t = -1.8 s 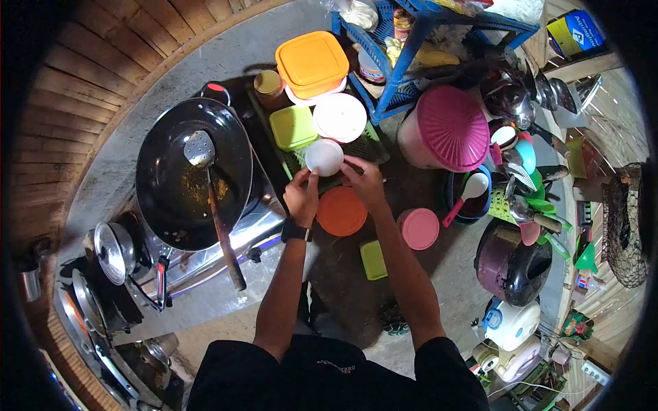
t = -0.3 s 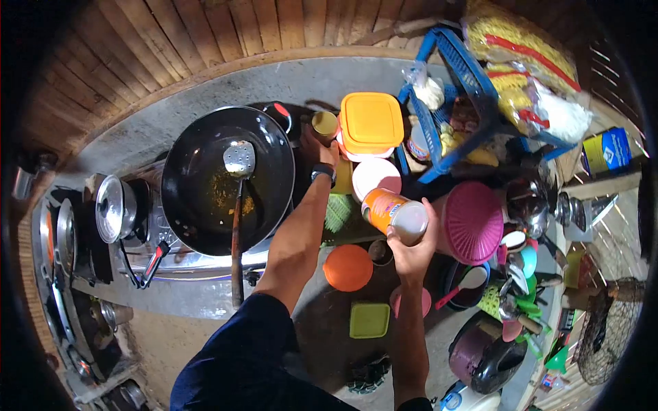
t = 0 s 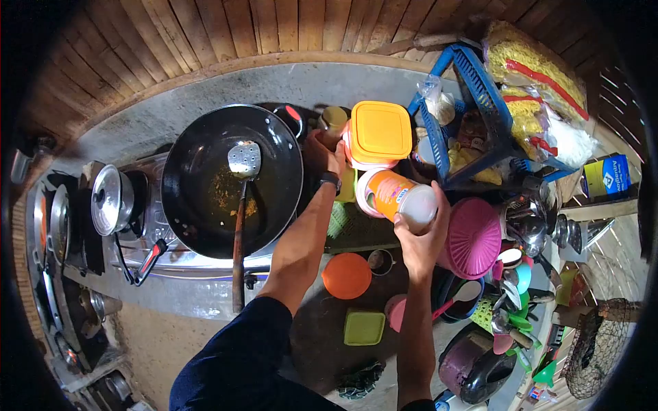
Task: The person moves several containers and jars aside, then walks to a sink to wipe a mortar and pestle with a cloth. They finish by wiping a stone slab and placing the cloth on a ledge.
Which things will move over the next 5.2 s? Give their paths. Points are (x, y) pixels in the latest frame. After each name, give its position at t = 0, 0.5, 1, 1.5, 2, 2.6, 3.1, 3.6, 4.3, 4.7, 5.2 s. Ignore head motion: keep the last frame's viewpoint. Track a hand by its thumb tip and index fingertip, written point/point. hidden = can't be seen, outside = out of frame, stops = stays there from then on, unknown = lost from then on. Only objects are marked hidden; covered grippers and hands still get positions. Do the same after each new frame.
orange canister with white lid: (400, 198) (406, 151) (323, 136) (326, 140) stops
small jar with yellow lid: (332, 122) (334, 153) (344, 217) (336, 213) (394, 231) stops
round orange container: (347, 275) (347, 275) (347, 275) (347, 275) (347, 275) (347, 275) (348, 282) (343, 222) (330, 217) stops
small round pink container: (397, 312) (397, 312) (397, 312) (397, 312) (397, 312) (397, 312) (397, 312) (397, 312) (407, 313) (392, 290) (346, 227)
left hand: (343, 144)/(318, 130) (354, 155)/(324, 145) (361, 222)/(330, 203) (351, 219)/(320, 199) (391, 251)/(378, 212) (372, 245)/(373, 226) (334, 292)/(329, 277) (335, 236)/(331, 234) (393, 304)/(394, 288) (382, 293)/(376, 273) (339, 277)/(319, 251)
right hand: (397, 219)/(435, 185) (406, 171)/(445, 131) (317, 148)/(325, 113) (333, 150)/(330, 135) (396, 244)/(407, 218) (391, 249)/(417, 240) (357, 292)/(366, 286) (359, 229)/(364, 221) (419, 319)/(426, 322) (405, 297)/(407, 289) (385, 266)/(392, 265)

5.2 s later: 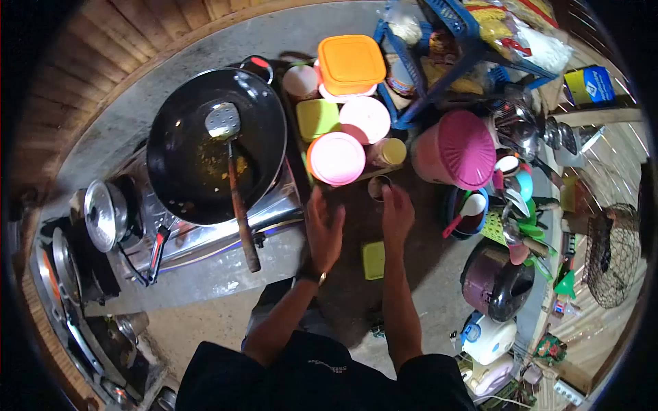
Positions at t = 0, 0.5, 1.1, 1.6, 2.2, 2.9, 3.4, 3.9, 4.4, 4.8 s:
square lime green container: (374, 260) (386, 236) (319, 107) (322, 111) stops
dark green patterned rag: (377, 326) (377, 326) (377, 326) (377, 326) (377, 326) (377, 326) (377, 326) (334, 216) (227, 286) (180, 322)
left hand: (344, 208)/(318, 188) (372, 252)/(361, 227) (319, 116)/(311, 114) (405, 169)/(386, 146) (457, 163)/(454, 155) (454, 216)/(448, 225) (381, 291)/(380, 286) (282, 309)/(287, 299) (208, 351)/(208, 342) (195, 353)/(194, 346)
right hand: (387, 188)/(393, 187) (399, 237)/(400, 235) (338, 113)/(334, 111) (434, 172)/(440, 170) (481, 177)/(479, 173) (471, 229)/(467, 227) (411, 294)/(423, 289) (337, 237)/(340, 224) (243, 300)/(235, 287) (191, 327)/(180, 322)

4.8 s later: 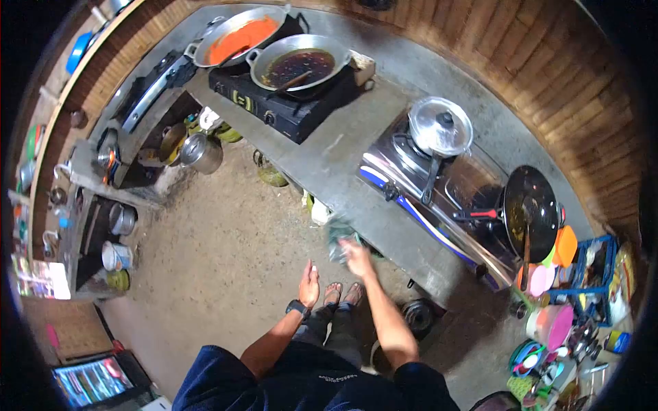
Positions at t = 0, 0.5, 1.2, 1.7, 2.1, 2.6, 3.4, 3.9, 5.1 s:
dark green patterned rag: (341, 238) (425, 318) hidden hidden hidden hidden hidden hidden hidden
left hand: (314, 270)/(308, 262) (404, 316)/(400, 319) (252, 276)/(254, 277) (174, 277)/(189, 278) (183, 276)/(189, 278) (150, 257)/(154, 254) (119, 267)/(124, 267) (113, 265)/(118, 265) (67, 208)/(72, 210)
right hand: (351, 254)/(346, 239) (446, 320)/(455, 319) (314, 248)/(314, 249) (263, 230)/(268, 227) (235, 197)/(236, 199) (152, 188)/(153, 190) (126, 210)/(129, 210) (101, 214)/(105, 215) (74, 200)/(74, 199)

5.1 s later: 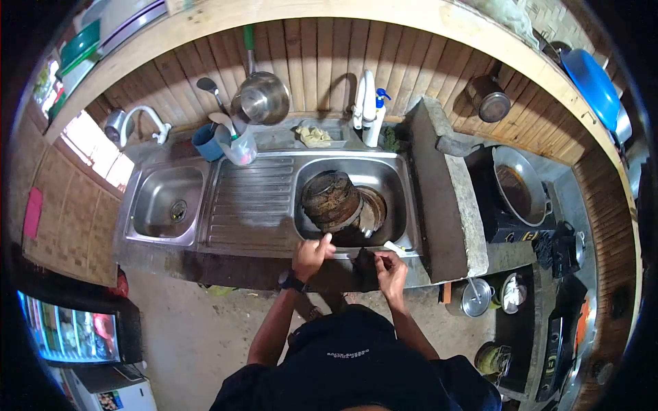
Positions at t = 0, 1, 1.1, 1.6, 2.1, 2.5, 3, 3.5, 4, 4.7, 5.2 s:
dark purple cloth: (364, 267) (364, 267) (364, 267) (376, 260) (336, 189) (358, 222) (343, 240) (317, 201) (365, 202) (328, 214) (338, 212)
worn brown round plate: (328, 192) (329, 188) (328, 189) (314, 178) (329, 204) (341, 222) (334, 220) (334, 235) (334, 221) (322, 210) (324, 211)
left hand: (330, 238)/(332, 248) (338, 199)/(324, 184) (337, 199)/(323, 182) (316, 189)/(316, 168) (299, 205)/(306, 200) (308, 219)/(317, 226) (296, 212)/(307, 225) (300, 217)/(304, 233) (303, 214)/(308, 210) (280, 212)/(294, 205) (280, 213)/(300, 219)
right hand: (379, 258)/(378, 253) (393, 218)/(394, 213) (385, 235)/(388, 228) (379, 262)/(379, 248) (342, 201)/(352, 178) (353, 231)/(351, 211) (351, 253)/(338, 234) (314, 221)/(297, 201) (355, 198)/(364, 193) (348, 208)/(345, 186) (334, 235)/(328, 214)

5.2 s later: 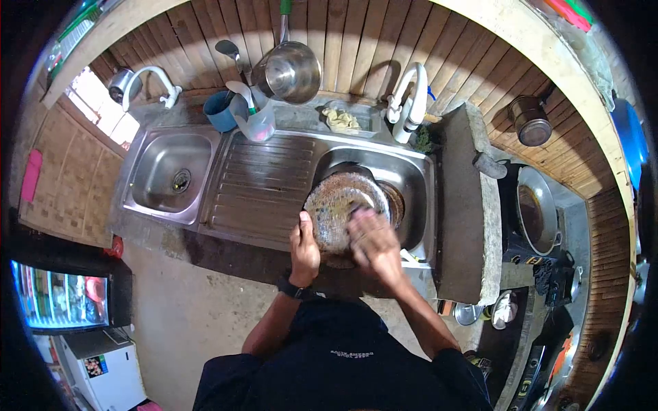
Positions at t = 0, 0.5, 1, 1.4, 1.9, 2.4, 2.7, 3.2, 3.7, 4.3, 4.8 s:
dark purple cloth: (362, 219) (346, 187) (333, 233) (369, 198) (332, 244) (389, 210) (370, 237) (386, 214) (370, 255) (368, 252) (364, 241)
worn brown round plate: (345, 213) (355, 215) (348, 216) (341, 216) (347, 219) (348, 233) (345, 207) (346, 224) (274, 213) (267, 210) (266, 210)
left hand: (299, 214)/(320, 222) (317, 202)/(327, 213) (298, 214)/(316, 207) (303, 201)/(317, 205) (309, 213)/(317, 209) (318, 222)/(322, 219) (311, 224)/(311, 215) (318, 211)/(319, 218) (240, 218)/(245, 214) (243, 215)/(232, 217) (311, 207)/(302, 189)
right hand: (355, 244)/(353, 222) (333, 186)/(338, 158) (323, 254)/(315, 234) (365, 203)/(371, 172) (345, 266)/(340, 255) (378, 203)/(390, 196) (371, 223)/(375, 223) (377, 207)/(383, 209) (363, 245)/(362, 242) (370, 241)/(368, 239) (360, 242)/(365, 240)

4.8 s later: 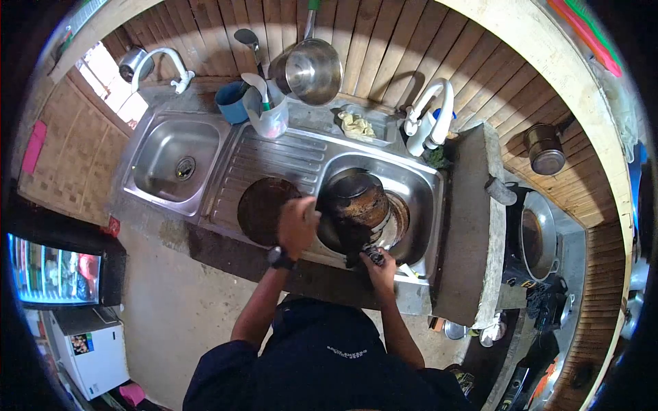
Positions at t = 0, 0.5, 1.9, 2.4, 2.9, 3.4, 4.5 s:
dark purple cloth: (368, 253) (372, 252) (356, 210) (380, 222) (354, 255) (354, 230) (370, 239)
worn brown round plate: (355, 192) (357, 191) (376, 231) (357, 228) (359, 237) (352, 256) (363, 225)
left hand: (318, 215)/(311, 195) (363, 209)/(361, 183) (332, 217)/(344, 222) (317, 217)/(331, 221) (316, 216)/(316, 241) (333, 225)/(331, 232) (327, 221)/(333, 224)
right hand: (363, 254)/(369, 252) (371, 249)/(374, 244) (350, 222)/(365, 190) (375, 236)/(379, 216) (360, 275)/(348, 257) (335, 237)/(329, 204) (352, 238)/(362, 201)

